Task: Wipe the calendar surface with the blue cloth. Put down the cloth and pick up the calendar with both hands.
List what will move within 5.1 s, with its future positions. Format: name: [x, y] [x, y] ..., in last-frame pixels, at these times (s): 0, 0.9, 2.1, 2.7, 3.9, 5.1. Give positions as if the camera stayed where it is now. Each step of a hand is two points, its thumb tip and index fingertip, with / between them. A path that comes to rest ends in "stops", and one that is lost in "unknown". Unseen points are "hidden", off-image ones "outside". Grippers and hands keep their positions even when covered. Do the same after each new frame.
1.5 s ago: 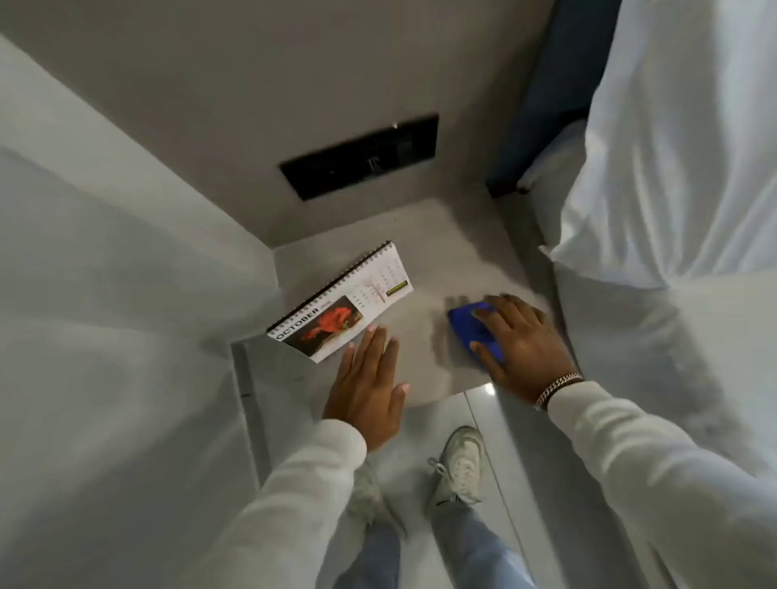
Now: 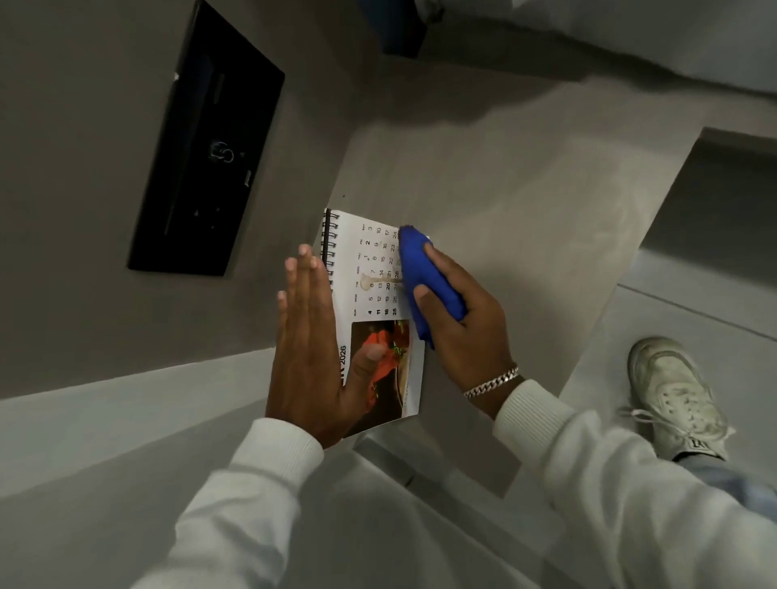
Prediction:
blue cloth: [427, 282] [402, 314] [407, 271] [382, 237] [500, 295] [549, 227]
spiral-bound desk calendar: [374, 322] [374, 322] [374, 322] [374, 322] [374, 322] [348, 312]
left hand: [381, 334]/[318, 259] [374, 330]/[318, 258] [377, 332]/[319, 259] [378, 328]/[321, 258] [380, 333]/[317, 267] [285, 426]/[295, 393]
right hand: [423, 288]/[431, 248] [393, 342]/[408, 293] [395, 302]/[409, 254] [375, 264]/[387, 216] [520, 295]/[470, 255] [395, 267]/[334, 205]

